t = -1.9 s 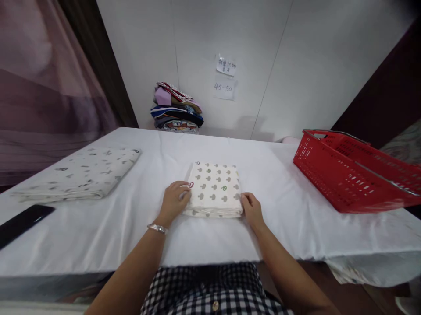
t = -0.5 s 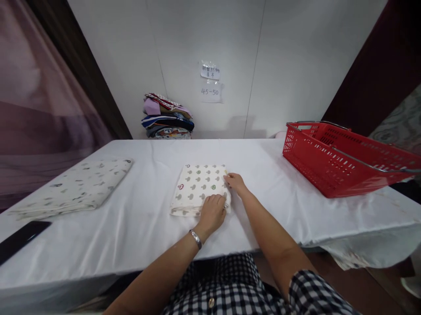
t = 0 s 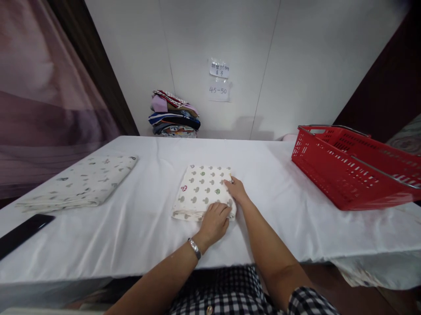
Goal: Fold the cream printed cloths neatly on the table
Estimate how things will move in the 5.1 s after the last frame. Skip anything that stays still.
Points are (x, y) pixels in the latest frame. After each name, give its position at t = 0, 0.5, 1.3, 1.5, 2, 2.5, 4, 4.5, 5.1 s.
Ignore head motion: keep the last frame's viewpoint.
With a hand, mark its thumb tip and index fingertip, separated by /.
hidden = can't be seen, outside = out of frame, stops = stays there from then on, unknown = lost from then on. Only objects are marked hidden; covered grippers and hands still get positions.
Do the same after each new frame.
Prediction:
left hand: (225, 219)/(233, 211) (223, 219)/(233, 212) (221, 225)/(231, 215) (221, 225)/(231, 216) (201, 224)/(204, 214) (187, 217)/(191, 211) (185, 214)/(192, 211) (196, 220)/(198, 217) (194, 212)/(195, 214)
right hand: (224, 181)/(224, 180) (221, 185)/(223, 181) (220, 197)/(222, 197) (221, 203)/(228, 206) (224, 206)/(228, 208) (215, 221)/(213, 215) (212, 219)/(209, 216) (209, 227)/(203, 219) (220, 214)/(213, 208)

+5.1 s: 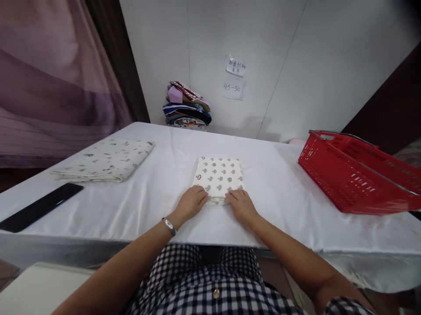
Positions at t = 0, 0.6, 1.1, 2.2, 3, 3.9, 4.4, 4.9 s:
left hand: (209, 196)/(208, 198) (212, 184)/(213, 179) (218, 190)/(212, 177) unknown
right hand: (231, 201)/(225, 195) (223, 205)/(217, 198) (220, 175)/(220, 167) (224, 167)/(229, 160) (224, 202)/(224, 190) (227, 205)/(224, 193) (247, 195)/(239, 186) (235, 205)/(228, 193)

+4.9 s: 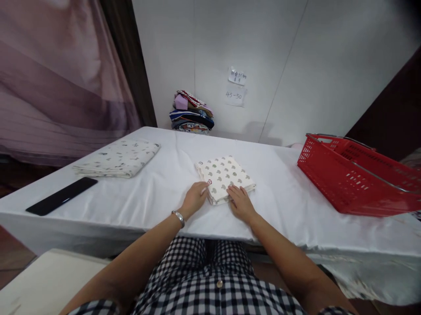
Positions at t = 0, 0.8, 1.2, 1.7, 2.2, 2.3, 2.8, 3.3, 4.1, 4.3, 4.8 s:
left hand: (207, 190)/(210, 186) (201, 181)/(207, 176) (196, 171)/(203, 167) (195, 168)/(198, 167) (198, 171)/(202, 165) (204, 174)/(210, 169) (216, 194)/(227, 191) (222, 208)/(235, 200) (228, 211)/(234, 203) (230, 206)/(236, 197) (197, 184)/(204, 184)
right hand: (233, 202)/(226, 190) (242, 197)/(237, 189) (241, 197)/(236, 188) (241, 197)/(235, 188) (240, 197)/(235, 188) (240, 197)/(235, 188) (246, 193)/(242, 181) (251, 191)/(245, 179) (252, 178)/(253, 175) (251, 179)/(252, 176) (243, 185)/(245, 191)

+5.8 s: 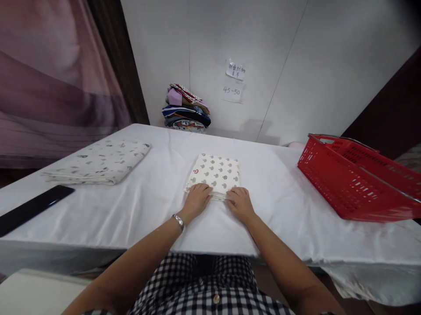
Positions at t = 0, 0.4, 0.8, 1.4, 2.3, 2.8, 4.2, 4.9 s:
left hand: (210, 196)/(214, 191) (216, 197)/(218, 191) (216, 196)/(218, 193) (220, 197)/(223, 195) (221, 200)/(224, 192) (197, 191)/(202, 190) (187, 192)/(187, 187) (184, 185)/(180, 183)
right hand: (228, 199)/(225, 194) (225, 201)/(224, 193) (226, 198)/(223, 195) (224, 198)/(222, 194) (232, 194)/(229, 191) (231, 198)/(226, 196) (229, 193)/(226, 186) (231, 184)/(233, 180)

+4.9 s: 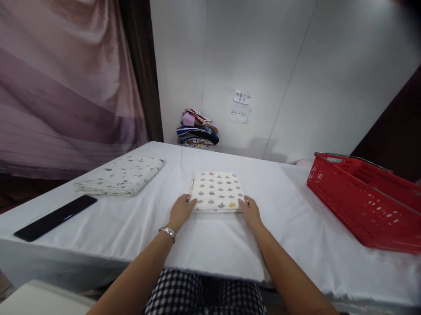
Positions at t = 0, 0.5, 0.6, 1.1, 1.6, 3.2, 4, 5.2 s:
left hand: (195, 199)/(190, 197) (196, 196)/(190, 194) (197, 196)/(191, 194) (195, 195)/(190, 194) (192, 197)/(189, 200) (199, 186)/(193, 193) (197, 180)/(194, 186) (203, 179)/(198, 185)
right hand: (240, 199)/(242, 196) (239, 195)/(242, 193) (239, 194)/(241, 196) (239, 197)/(242, 196) (228, 203)/(227, 196) (240, 204)/(239, 200) (239, 205)/(239, 200) (242, 189)/(245, 184)

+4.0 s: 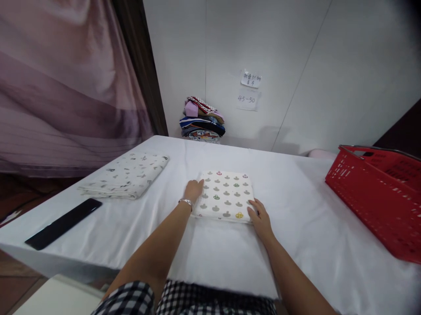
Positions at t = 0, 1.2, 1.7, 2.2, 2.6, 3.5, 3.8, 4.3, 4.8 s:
folded cream cloth with green motifs: (224, 195) (231, 193) (237, 195) (241, 200) (247, 198) (245, 198) (245, 200) (245, 205) (244, 207)
left hand: (203, 179)/(200, 184) (209, 178)/(204, 183) (214, 190)/(208, 192) (213, 193)/(209, 189) (225, 210)/(224, 215) (226, 193)/(221, 194) (230, 198)/(220, 194) (230, 192)/(233, 202) (231, 197)/(221, 201)
right hand: (250, 208)/(248, 202) (252, 189)/(255, 182) (261, 192)/(264, 182) (257, 205)/(265, 194) (265, 196)/(266, 184) (264, 201)/(268, 192) (264, 208)/(269, 195) (268, 208)/(272, 199) (268, 208)/(268, 193)

